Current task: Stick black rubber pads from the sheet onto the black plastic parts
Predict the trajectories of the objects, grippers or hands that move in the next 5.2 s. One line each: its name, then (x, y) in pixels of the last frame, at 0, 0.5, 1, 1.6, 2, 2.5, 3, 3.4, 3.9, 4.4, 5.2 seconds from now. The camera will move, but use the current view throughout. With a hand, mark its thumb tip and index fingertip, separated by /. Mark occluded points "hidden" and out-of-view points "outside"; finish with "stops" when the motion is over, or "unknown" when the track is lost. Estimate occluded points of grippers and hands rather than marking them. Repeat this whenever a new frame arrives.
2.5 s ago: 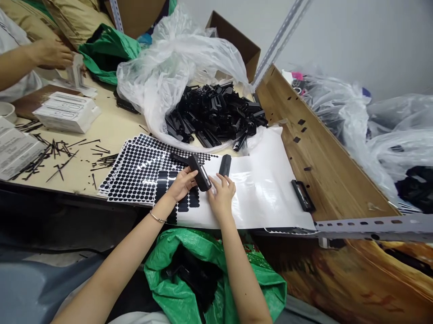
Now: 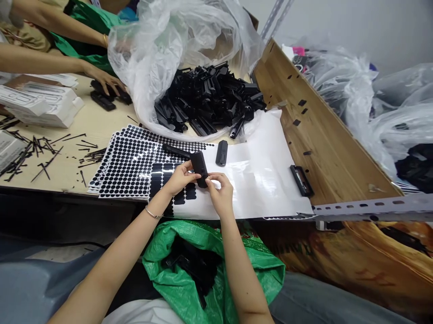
black plastic part: (200, 169) (199, 169) (199, 170) (199, 168) (198, 165) (195, 166) (208, 174) hidden hidden hidden hidden
black plastic part: (176, 150) (176, 150) (176, 150) (176, 150) (176, 150) (176, 150) (176, 150) (180, 152) (188, 172) stops
left hand: (203, 175)/(202, 163) (204, 178)/(202, 167) (203, 179)/(201, 169) (202, 175)/(200, 167) (197, 170)/(196, 164) (196, 171)/(195, 164) (207, 181)/(204, 175) (180, 155)/(182, 151) (189, 170)/(183, 169) stops
right hand: (209, 178)/(207, 180) (208, 178)/(207, 181) (204, 176)/(208, 182) (205, 176)/(210, 182) (204, 185)/(211, 176) (203, 178)/(203, 169) (210, 181)/(212, 179) (209, 278)/(209, 253) (196, 160)/(196, 162) (197, 165)/(195, 168) (193, 171)/(196, 177)

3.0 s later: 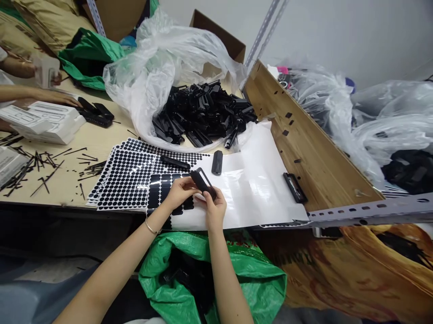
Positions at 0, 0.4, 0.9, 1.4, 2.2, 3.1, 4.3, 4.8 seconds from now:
black plastic part: (175, 164) (177, 163) (185, 183) (185, 182) (184, 182) (184, 182) (175, 178) (184, 185)
left hand: (203, 191)/(201, 185) (177, 166)/(179, 162) (185, 181)/(180, 179) (187, 180)/(181, 177) (188, 180)/(181, 178) (184, 179)/(180, 168) (174, 174)/(170, 169) (187, 180)/(181, 174)
right hand: (205, 191)/(208, 189) (208, 292)/(206, 265) (192, 170)/(193, 173) (193, 175)/(191, 179) (189, 181)/(192, 187) (208, 164)/(207, 157) (192, 209)/(193, 206) (196, 210)/(197, 213)

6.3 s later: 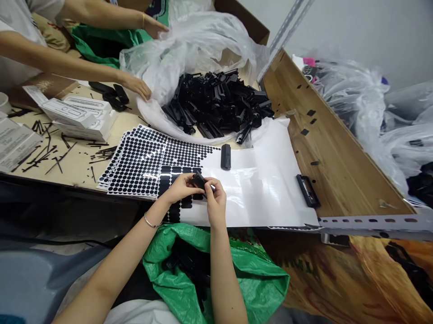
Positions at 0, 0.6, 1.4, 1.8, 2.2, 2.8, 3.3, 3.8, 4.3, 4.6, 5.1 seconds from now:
black plastic part: (202, 183) (204, 185) (202, 188) (201, 185) (207, 197) hidden hidden hidden hidden hidden hidden
black plastic part: (225, 157) (225, 157) (225, 157) (225, 157) (225, 157) (225, 157) (233, 159) (181, 161) (182, 165) (190, 164) (197, 168)
left hand: (206, 192)/(202, 184) (207, 193)/(203, 184) (206, 196)/(203, 186) (204, 196)/(202, 189) (207, 189)/(207, 183) (204, 174)/(203, 177) (203, 173)/(203, 173) (179, 159)/(178, 160) (178, 160)/(180, 161) (189, 162)/(186, 161) (196, 168)/(195, 165)
right hand: (207, 183)/(205, 184) (206, 183)/(205, 186) (201, 177)/(198, 173) (198, 182)/(198, 176) (209, 191)/(217, 182) (205, 257)/(198, 235) (231, 167)/(232, 157) (204, 183)/(201, 181) (203, 167)/(199, 168) (211, 163)/(211, 164) (204, 167)/(202, 170)

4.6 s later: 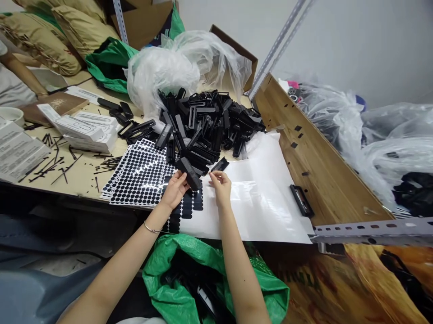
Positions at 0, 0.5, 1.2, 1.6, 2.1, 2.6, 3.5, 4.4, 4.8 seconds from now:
black plastic part: (189, 174) (196, 177) (195, 178) (196, 180) (200, 183) (188, 172) (193, 178) (193, 179) (183, 169)
left hand: (188, 172)/(186, 170) (195, 177)/(193, 175) (194, 178)/(192, 175) (196, 179)/(193, 175) (198, 180)/(195, 177) (185, 170)/(181, 171) (190, 174)/(189, 172) (189, 175)/(188, 173) (183, 168)/(181, 168)
right hand: (209, 173)/(209, 174) (203, 177)/(201, 180) (202, 177)/(200, 180) (200, 179)/(201, 183) (205, 181)/(202, 177) (201, 193)/(200, 196) (205, 191)/(202, 190) (207, 189)/(204, 189) (214, 189)/(214, 190)

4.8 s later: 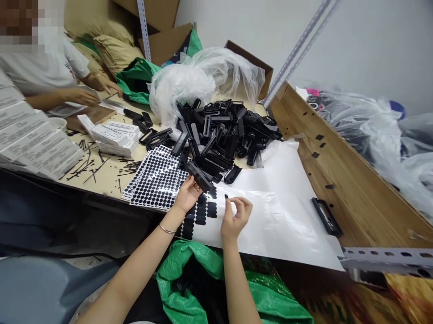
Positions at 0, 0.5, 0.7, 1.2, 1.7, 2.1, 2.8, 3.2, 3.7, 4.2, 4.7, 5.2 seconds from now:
black plastic part: (198, 176) (201, 178) (202, 179) (202, 179) (200, 180) (200, 179) (202, 179) (210, 184) (199, 288) hidden hidden hidden
black rubber pad: (226, 196) (210, 187) hidden hidden hidden hidden hidden hidden hidden hidden hidden hidden
left hand: (197, 176)/(195, 176) (202, 179)/(199, 175) (203, 180)/(200, 176) (203, 180)/(200, 176) (200, 180)/(196, 176) (200, 180)/(196, 175) (204, 181)/(200, 177) (206, 183)/(206, 178) (194, 176)/(200, 174) (196, 175)/(198, 172) (210, 185)/(204, 174) (208, 196)/(217, 188)
right hand: (228, 199)/(227, 200) (214, 189)/(212, 192) (212, 187)/(210, 190) (211, 187)/(209, 189) (208, 187)/(206, 191) (207, 186)/(207, 192) (204, 185)/(202, 176) (208, 196)/(211, 181) (223, 290)/(208, 263) (205, 210)/(197, 200) (213, 185)/(209, 177) (208, 185)/(202, 177)

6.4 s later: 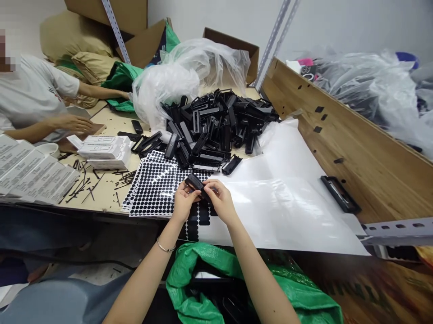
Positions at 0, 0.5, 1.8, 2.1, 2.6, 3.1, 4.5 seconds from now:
black plastic part: (198, 187) (197, 187) (199, 190) (196, 196) hidden hidden (191, 209)
black rubber pad: hidden hidden hidden (211, 222) (216, 198) (217, 197) (207, 186)
right hand: (205, 186)/(204, 190) (204, 188)/(205, 193) (216, 217)/(215, 219) (215, 219)/(217, 223) (220, 198)/(223, 199) (225, 195)/(227, 190) (217, 214)/(211, 215)

